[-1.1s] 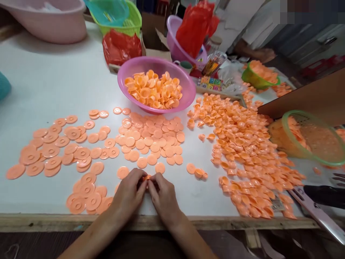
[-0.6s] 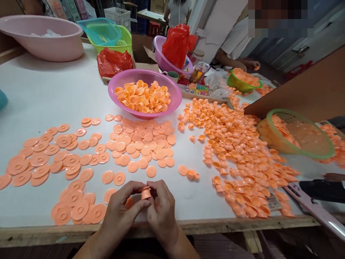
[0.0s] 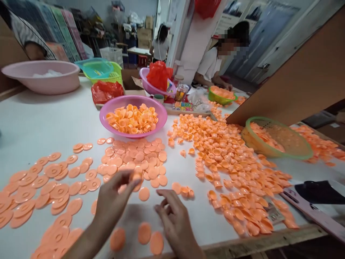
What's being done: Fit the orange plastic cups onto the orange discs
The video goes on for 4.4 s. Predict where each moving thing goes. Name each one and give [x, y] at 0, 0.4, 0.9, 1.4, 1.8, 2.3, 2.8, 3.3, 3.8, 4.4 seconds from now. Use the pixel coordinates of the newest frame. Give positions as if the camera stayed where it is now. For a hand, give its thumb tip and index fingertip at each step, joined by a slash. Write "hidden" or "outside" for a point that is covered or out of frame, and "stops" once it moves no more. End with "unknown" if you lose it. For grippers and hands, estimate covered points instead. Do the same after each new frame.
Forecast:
small orange plastic cup: [191, 194] [191, 194] [196, 195] [143, 209] [135, 209] [135, 204] [132, 215] [134, 223] [111, 109] hidden
orange plastic disc: [111, 207] [111, 207] [123, 207] [133, 208] [131, 208] [131, 202] [127, 211] [131, 217] [109, 108] hidden
bunch of orange plastic discs: [57, 241] [57, 241] [57, 241] [57, 241] [57, 241] [57, 241] [57, 241] [57, 241] [57, 241] [114, 237]
left hand: [140, 175]/[138, 172] [127, 162]/[125, 160] [119, 208]/[125, 203] [131, 210]/[133, 206] [130, 211]/[134, 211] [130, 204]/[128, 214] [131, 218]/[136, 208] [133, 227]/[137, 224] [119, 110]/[121, 114] [112, 220]/[111, 188]
right hand: [160, 203]/[156, 195] [208, 193]/[201, 186] [195, 195]/[196, 189] [145, 205]/[140, 202] [136, 205]/[137, 210] [136, 204]/[138, 206] [139, 212]/[134, 208] [135, 220]/[132, 216] [187, 187]/[190, 180] [175, 186]/[177, 185]

